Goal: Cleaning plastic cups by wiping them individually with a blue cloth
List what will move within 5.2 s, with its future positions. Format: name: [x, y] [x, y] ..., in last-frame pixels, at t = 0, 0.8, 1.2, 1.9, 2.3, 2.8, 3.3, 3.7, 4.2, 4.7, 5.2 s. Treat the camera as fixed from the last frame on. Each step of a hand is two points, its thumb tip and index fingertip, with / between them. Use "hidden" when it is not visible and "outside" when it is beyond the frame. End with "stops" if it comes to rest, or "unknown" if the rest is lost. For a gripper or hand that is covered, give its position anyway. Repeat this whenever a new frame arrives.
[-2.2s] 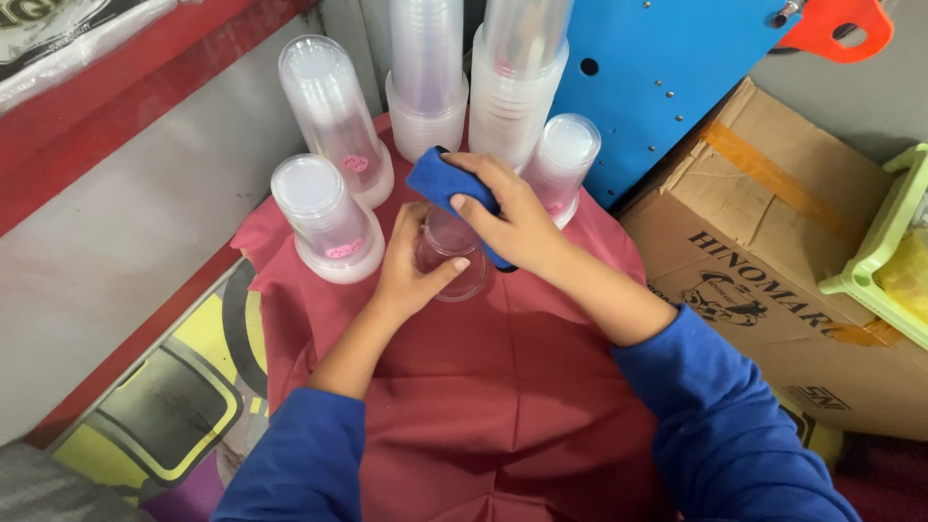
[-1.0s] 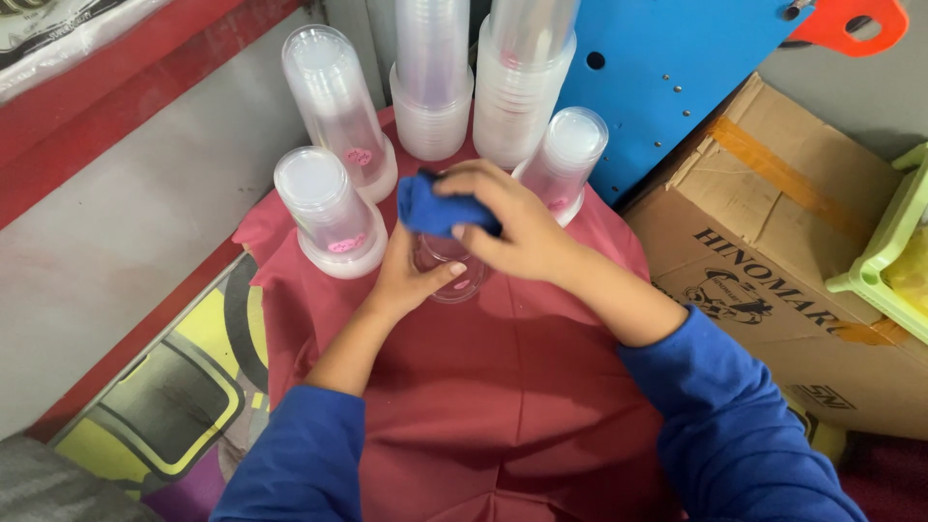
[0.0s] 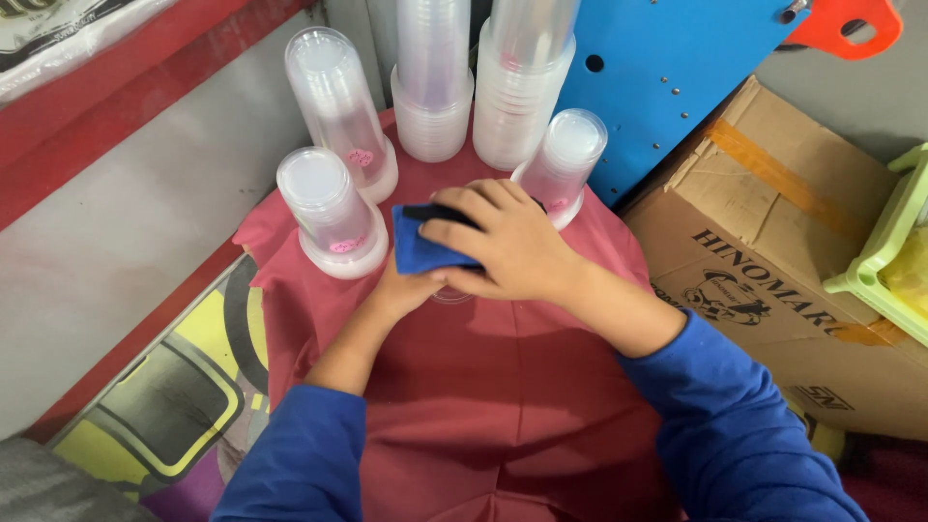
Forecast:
clear plastic cup: [452, 287] [454, 277] [455, 272] [402, 251] [435, 238] [429, 222] [432, 217] [462, 231] [443, 229] [456, 221] [443, 239]
rolled blue cloth: [432, 241] [435, 225] [438, 216] [478, 195] [485, 211] [510, 173] [456, 207] [499, 182] [466, 185] [498, 175] [465, 189]
left hand: [463, 269]/[465, 249] [461, 263]/[455, 234] [472, 262]/[459, 238] [442, 319]/[362, 223] [469, 280]/[367, 210] [461, 274]/[413, 199] [463, 262]/[424, 194] [486, 285]/[454, 203] [475, 260]/[430, 193] [431, 243]/[441, 197] [453, 253]/[406, 189]
right hand: [427, 276]/[424, 229] [432, 254]/[427, 213] [434, 242]/[429, 200] [498, 174]/[486, 143] [469, 186]/[472, 154] [530, 166]/[530, 122] [457, 256]/[454, 187] [506, 171]/[501, 115] [460, 228]/[473, 154] [498, 187]/[511, 121] [467, 222]/[470, 156]

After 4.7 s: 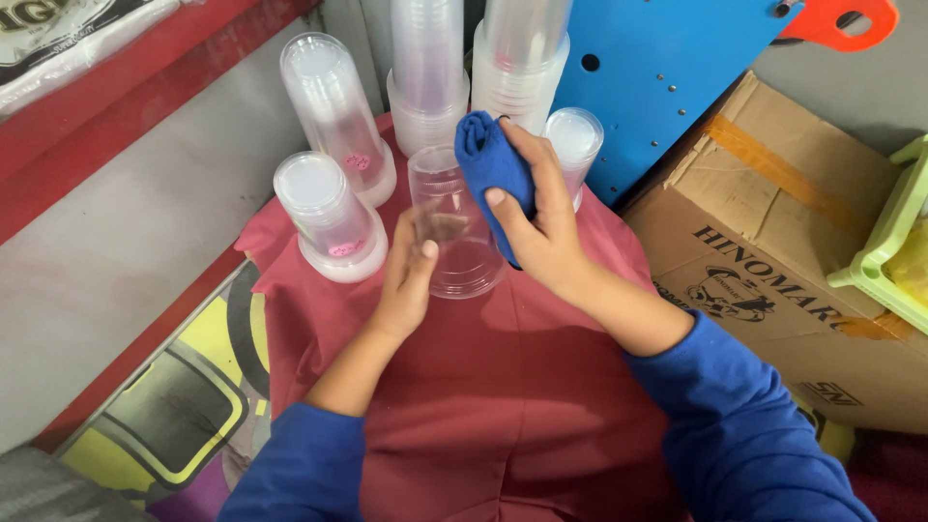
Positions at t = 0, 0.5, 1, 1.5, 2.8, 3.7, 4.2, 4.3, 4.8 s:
clear plastic cup: [454, 223] [441, 242] [445, 239] [450, 240] [453, 255] [451, 248] [444, 251] [439, 247] [452, 241]
rolled blue cloth: [493, 177] [460, 192] [537, 176] [482, 187] [484, 199] [484, 197] [473, 202] [467, 204] [480, 197]
left hand: [428, 246]/[438, 200] [452, 255]/[404, 193] [456, 259]/[408, 191] [425, 239]/[413, 189] [436, 238]/[438, 187] [459, 252]/[435, 203] [453, 242]/[430, 201] [446, 238]/[423, 198] [438, 238]/[428, 192]
right hand: [493, 189]/[504, 123] [464, 224]/[465, 159] [544, 207]/[576, 141] [496, 204]/[499, 142] [499, 180]/[496, 127] [490, 185]/[502, 128] [474, 206]/[485, 139] [468, 212]/[480, 144] [487, 190]/[492, 130]

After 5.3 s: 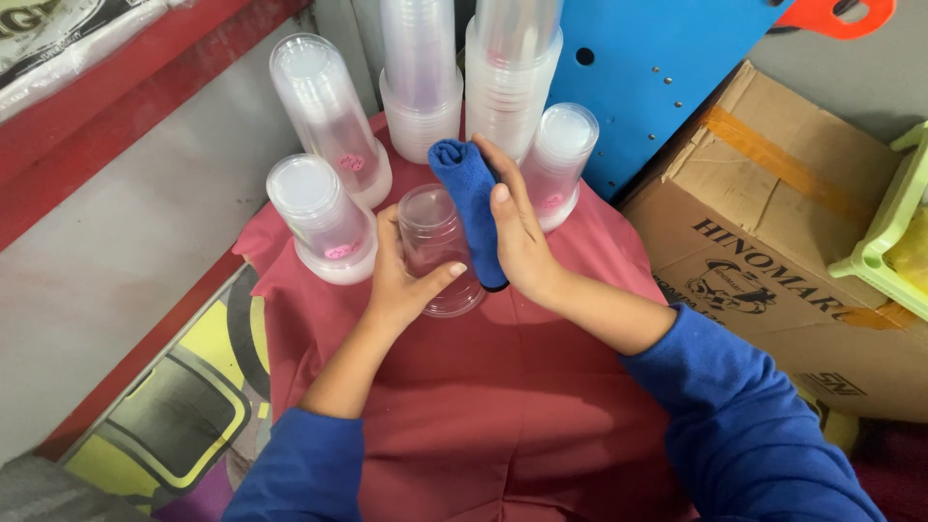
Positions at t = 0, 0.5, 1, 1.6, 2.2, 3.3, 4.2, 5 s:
left hand: [462, 267]/[414, 206] [449, 247]/[410, 187] [448, 246]/[413, 197] [463, 253]/[404, 188] [451, 243]/[396, 186] [448, 242]/[395, 190] [448, 244]/[389, 194] [436, 240]/[402, 188]
right hand: [497, 188]/[476, 139] [479, 201]/[476, 145] [497, 181]/[491, 129] [480, 202]/[478, 144] [487, 197]/[490, 141] [487, 200]/[492, 142] [492, 194]/[493, 140] [492, 190]/[491, 138]

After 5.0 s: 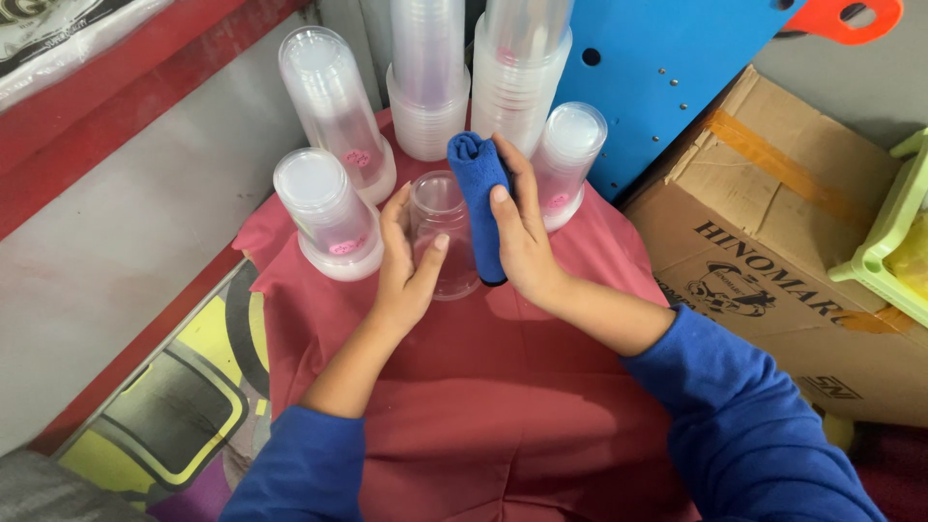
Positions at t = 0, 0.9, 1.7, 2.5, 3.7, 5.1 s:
clear plastic cup: [444, 235] [448, 232] [438, 234] [445, 252] [445, 265] [449, 250]
rolled blue cloth: [478, 200] [483, 193] [474, 201] [461, 203] [455, 221] [461, 204]
left hand: [442, 238]/[408, 186] [444, 237]/[417, 184] [465, 249]/[411, 186] [473, 256]/[427, 201] [465, 266]/[437, 202] [476, 258]/[435, 197]
right hand: [500, 189]/[499, 137] [505, 188]/[504, 138] [491, 206]/[496, 151] [477, 218]/[467, 162] [451, 246]/[437, 212] [455, 219]/[448, 184]

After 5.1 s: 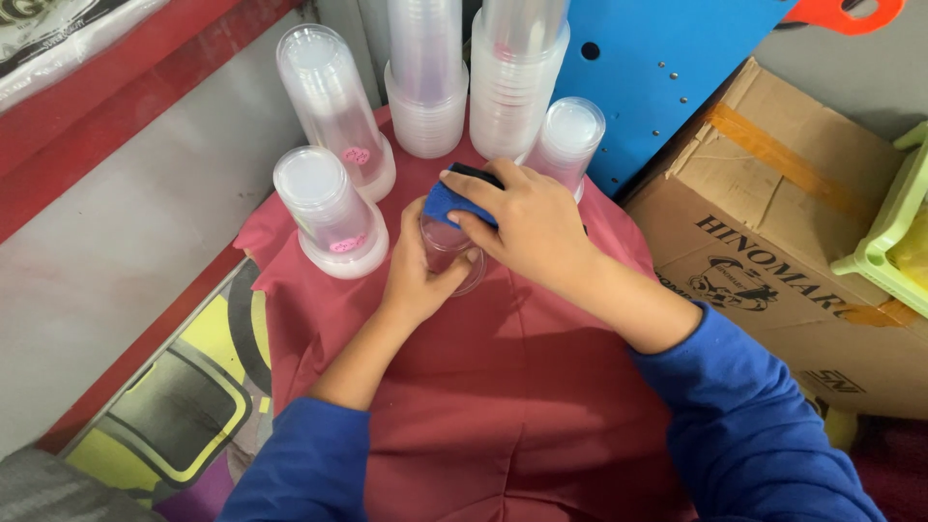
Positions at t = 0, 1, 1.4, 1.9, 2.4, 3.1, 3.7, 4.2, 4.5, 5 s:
rolled blue cloth: [461, 200] [485, 215] [487, 216] [449, 213] [441, 215] [454, 207] [475, 207] [478, 207] [488, 201] [478, 211]
left hand: [477, 255]/[435, 193] [479, 251]/[437, 193] [479, 252]/[438, 194] [470, 257]/[436, 201] [470, 256]/[438, 200] [473, 256]/[432, 192] [487, 270]/[448, 201] [483, 263]/[443, 200] [482, 266]/[439, 195] [452, 253]/[430, 194]
right hand: [455, 215]/[448, 181] [465, 188]/[449, 164] [467, 186]/[449, 167] [443, 239]/[428, 197] [434, 240]/[420, 197] [438, 267]/[440, 169] [458, 260]/[457, 169] [502, 194]/[490, 146] [518, 219]/[518, 151] [498, 211]/[493, 161]

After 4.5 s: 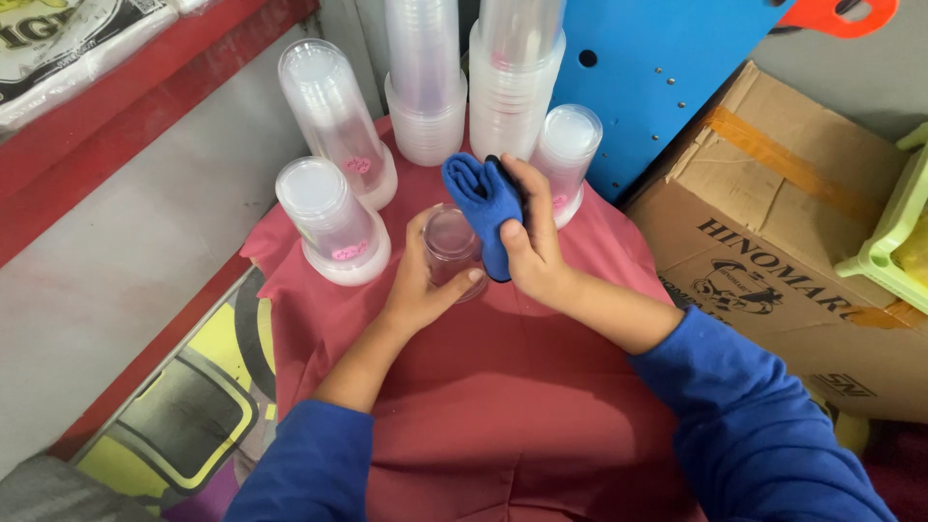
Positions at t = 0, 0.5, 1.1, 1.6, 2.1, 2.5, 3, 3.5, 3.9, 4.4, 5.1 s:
clear plastic cup: [454, 252] [449, 250] [447, 245] [445, 239] [450, 241] [443, 246] [444, 244] [447, 241] [443, 237] stops
left hand: [480, 272]/[438, 202] [451, 259]/[430, 201] [456, 259]/[426, 202] [450, 253]/[423, 199] [466, 256]/[426, 204] [472, 266]/[426, 210] [437, 250]/[422, 195] [447, 251]/[429, 201] [454, 247]/[426, 200] [443, 245]/[419, 192] [438, 240]/[417, 195]
right hand: [514, 224]/[513, 158] [496, 217]/[490, 168] [502, 231]/[510, 173] [496, 208]/[489, 163] [500, 198]/[497, 144] [492, 215]/[490, 163] [487, 207]/[483, 160] [487, 190]/[475, 157] [486, 208]/[492, 159] [473, 225]/[491, 167] [480, 202]/[479, 155]

